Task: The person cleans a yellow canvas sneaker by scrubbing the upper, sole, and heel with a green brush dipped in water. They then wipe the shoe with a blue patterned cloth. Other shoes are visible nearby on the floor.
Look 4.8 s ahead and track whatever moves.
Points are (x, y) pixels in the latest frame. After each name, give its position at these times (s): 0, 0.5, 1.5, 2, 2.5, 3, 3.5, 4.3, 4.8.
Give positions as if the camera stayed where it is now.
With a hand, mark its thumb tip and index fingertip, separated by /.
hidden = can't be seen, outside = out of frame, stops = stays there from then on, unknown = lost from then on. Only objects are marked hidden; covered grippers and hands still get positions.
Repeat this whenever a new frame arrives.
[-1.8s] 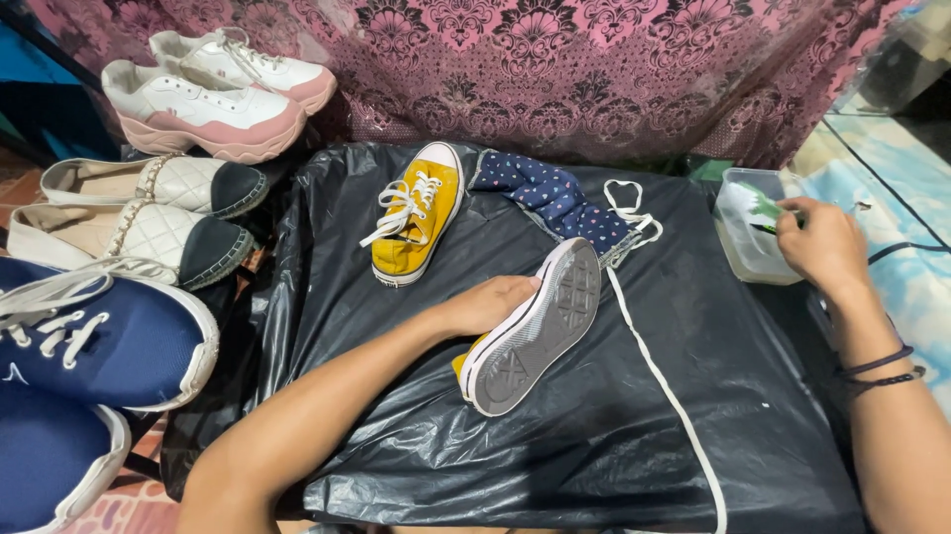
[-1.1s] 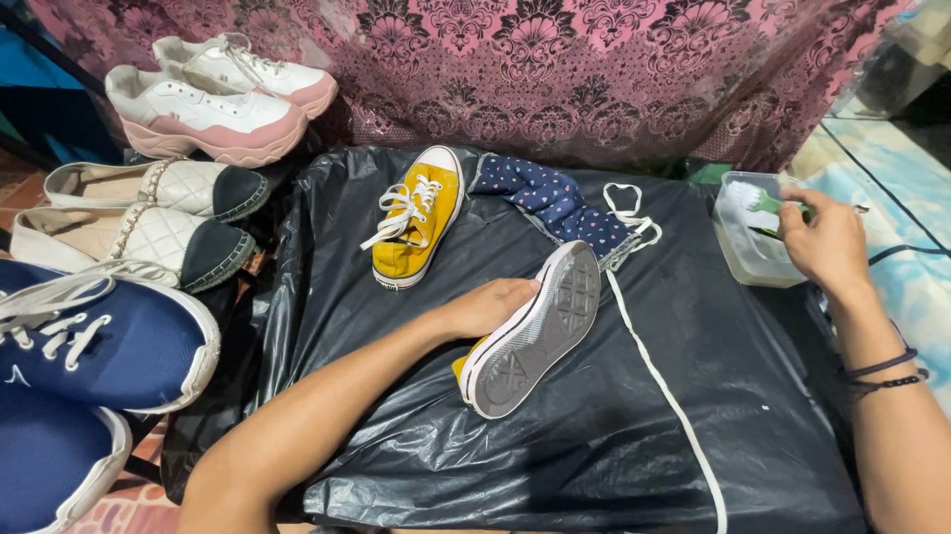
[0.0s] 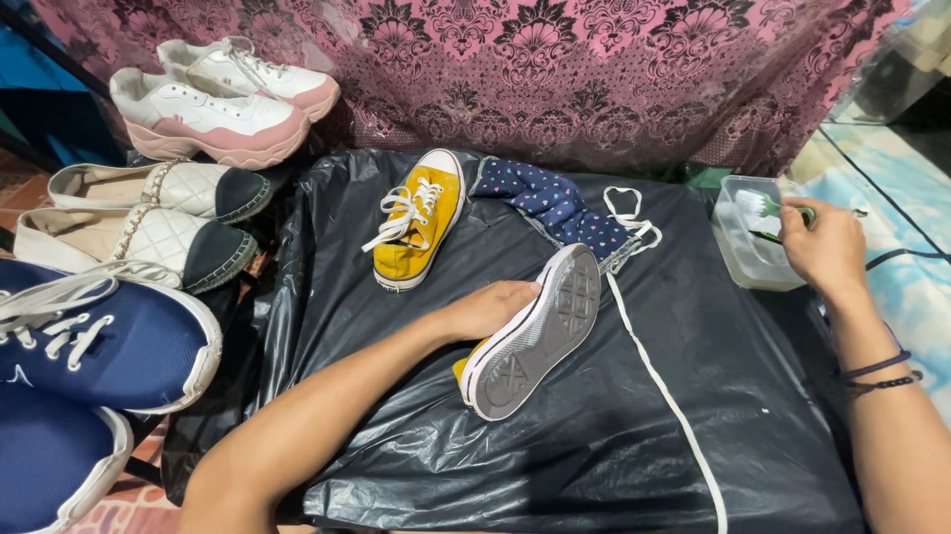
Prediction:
yellow canvas sneaker without laces: (532, 334) (532, 334) (531, 330) (527, 321) (517, 324) stops
green scrub brush: (776, 211) (772, 212) (693, 215) (514, 347) (523, 350) (512, 378) (517, 367) (520, 347) (509, 333)
left hand: (532, 291)/(541, 313) (532, 290)/(541, 314) (536, 311)/(537, 314) (532, 302)/(522, 305) (526, 304)/(502, 290) (520, 303)/(498, 299) (520, 304)/(503, 297) stops
right hand: (791, 213)/(787, 207) (789, 211)/(777, 208) (739, 237)/(724, 215) (584, 365)/(560, 358) (553, 371)/(539, 347) (553, 394)/(524, 381) (565, 388)/(527, 370) (567, 359)/(532, 350) (540, 340)/(519, 328)

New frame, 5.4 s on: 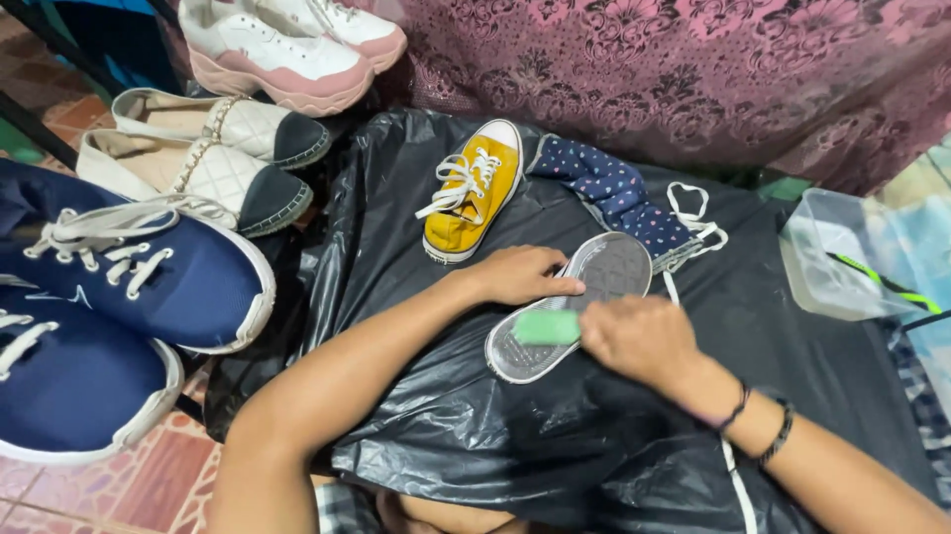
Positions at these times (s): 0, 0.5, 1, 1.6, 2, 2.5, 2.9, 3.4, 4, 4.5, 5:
green scrub brush: (554, 326) (543, 341) (566, 318) (549, 357) (573, 319) (548, 361) (579, 322) (594, 322) (649, 259) (638, 262) (630, 260)
left hand: (580, 288)/(565, 274) (581, 288)/(563, 274) (583, 288)/(565, 276) (572, 274)/(564, 275) (567, 261)/(566, 276) stops
right hand: (583, 322)/(610, 330) (574, 336)/(599, 346) (597, 324)/(625, 332) (567, 370)/(596, 358) (590, 340)/(621, 341) (566, 377)/(596, 379) (594, 337)/(629, 345) (615, 342)/(631, 338) (669, 278)/(689, 291) (654, 285)/(664, 300) (643, 279)/(664, 290)

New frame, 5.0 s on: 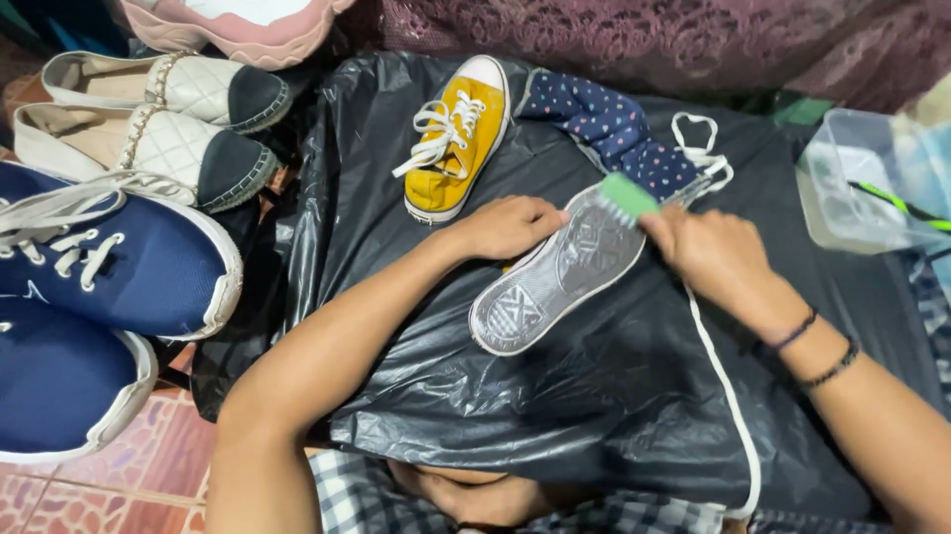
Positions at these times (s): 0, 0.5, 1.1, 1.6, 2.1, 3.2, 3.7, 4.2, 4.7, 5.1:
green scrub brush: (632, 200) (629, 212) (646, 190) (620, 214) (627, 227) (653, 256) (611, 275) (609, 292) (609, 296) (633, 268)
left hand: (559, 211)/(551, 232) (565, 219)/(545, 238) (579, 235)/(547, 245) (580, 237)/(544, 245) (572, 233)/(542, 246) stops
right hand: (646, 221)/(669, 230) (642, 230)/(667, 244) (661, 213)/(681, 242) (639, 239)/(652, 267) (656, 242)/(664, 256) (673, 284)/(695, 270) (628, 298)/(665, 269) (628, 310)/(670, 295) (630, 317)/(668, 309) (655, 296)/(668, 274)

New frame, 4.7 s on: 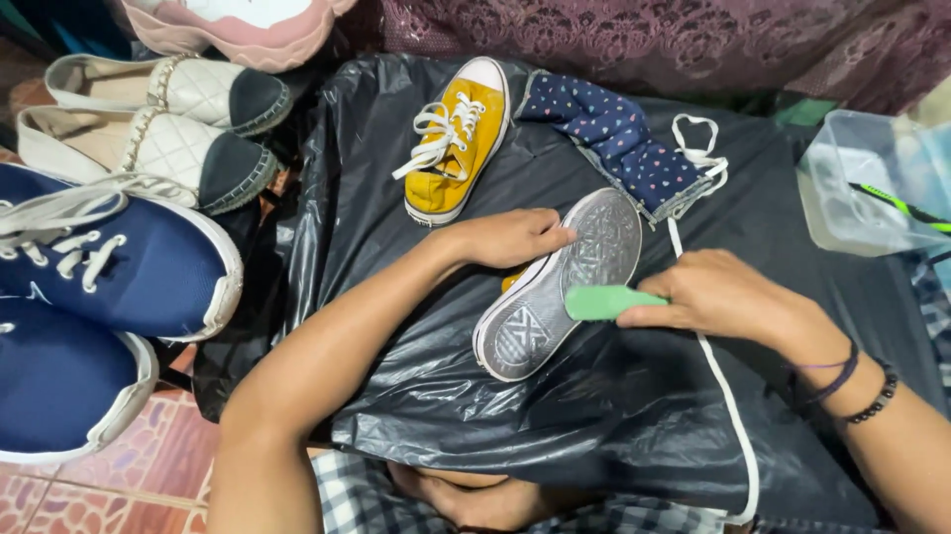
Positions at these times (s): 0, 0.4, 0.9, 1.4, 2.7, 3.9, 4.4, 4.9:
green scrub brush: (611, 301) (635, 273) (662, 235) (625, 284) (670, 232) (642, 211) (621, 226) (630, 211)
right hand: (631, 322)/(670, 314) (657, 301)/(670, 279) (683, 198)/(680, 199) (638, 228)/(651, 235) (706, 211)/(702, 206) (650, 248)/(670, 229) (645, 260)/(648, 228) (646, 243)/(655, 217)

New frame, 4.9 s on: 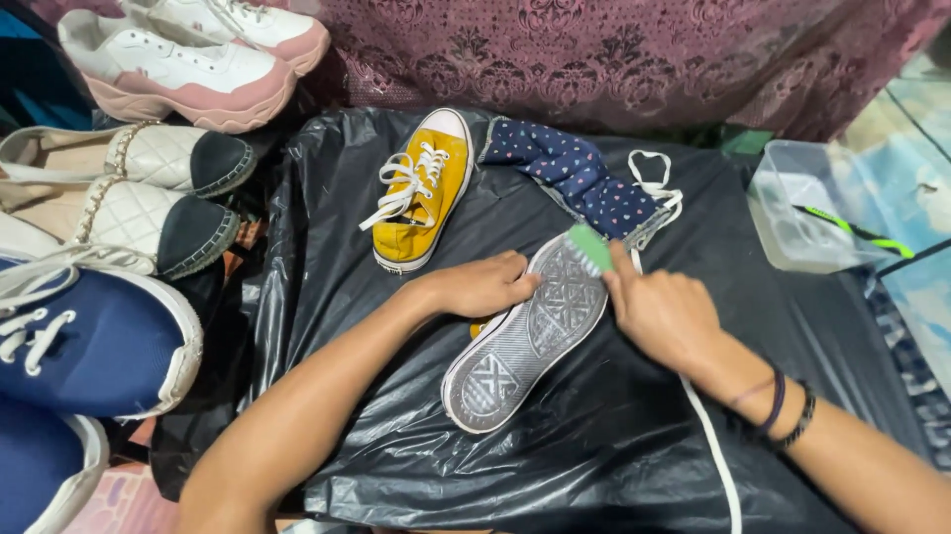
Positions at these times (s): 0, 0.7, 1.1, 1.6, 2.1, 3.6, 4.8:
yellow canvas sneaker without laces: (525, 334) (527, 333) (527, 336) (527, 333) (523, 330) (515, 315) (536, 353)
green scrub brush: (591, 249) (602, 255) (627, 260) (900, 177) (824, 227) (816, 241) (816, 241)
blue patterned cloth: (571, 172) (571, 172) (571, 172) (571, 172) (571, 172) (623, 178) (622, 235)
left hand: (538, 281)/(513, 294) (540, 280)/(514, 292) (541, 281)/(514, 293) (538, 277)/(519, 286) (546, 276)/(521, 287) (518, 244)/(531, 262) (561, 273)/(548, 304)
right hand: (612, 278)/(618, 252) (625, 287)/(631, 256) (651, 289)/(660, 261) (921, 212)/(948, 200) (841, 223)/(849, 233) (642, 169)/(633, 116) (602, 245)/(605, 210)

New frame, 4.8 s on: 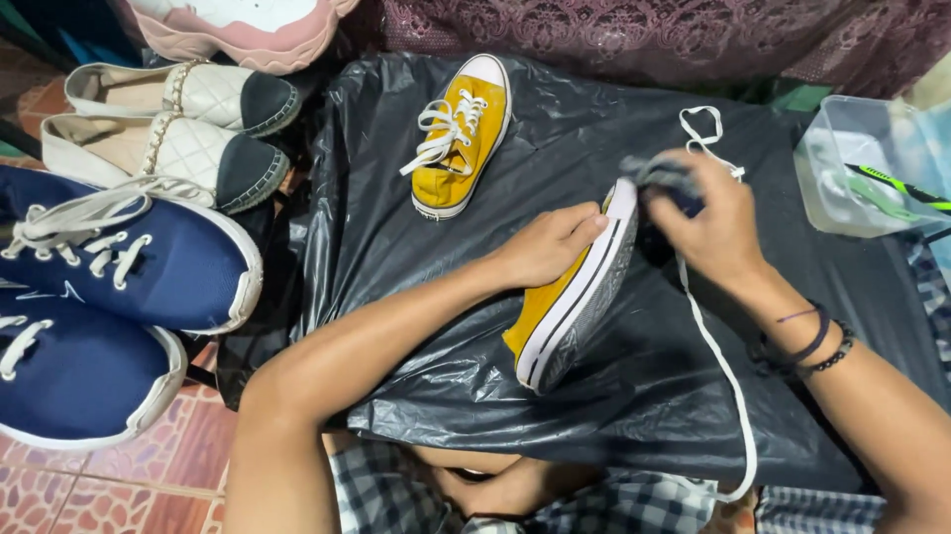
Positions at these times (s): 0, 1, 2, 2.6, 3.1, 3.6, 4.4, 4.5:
yellow canvas sneaker without laces: (572, 297) (572, 294) (571, 294) (578, 274) (581, 278) (579, 290) stops
blue patterned cloth: (669, 184) (683, 246) (692, 226) (660, 310) (660, 291) (693, 181) (684, 225) (690, 229)
left hand: (604, 218)/(587, 250) (607, 226)/(592, 212) (557, 186)/(591, 192) (548, 185)/(590, 194) (594, 223)/(600, 217) (597, 227)/(615, 222) (588, 230)/(608, 224) (588, 228)/(601, 226)
right hand: (646, 193)/(654, 157) (576, 301)/(582, 275) (610, 247)/(614, 223) (541, 419)/(524, 379) (559, 383)/(545, 345) (670, 183)/(684, 182) (663, 184)/(661, 204) (661, 191)/(665, 212)

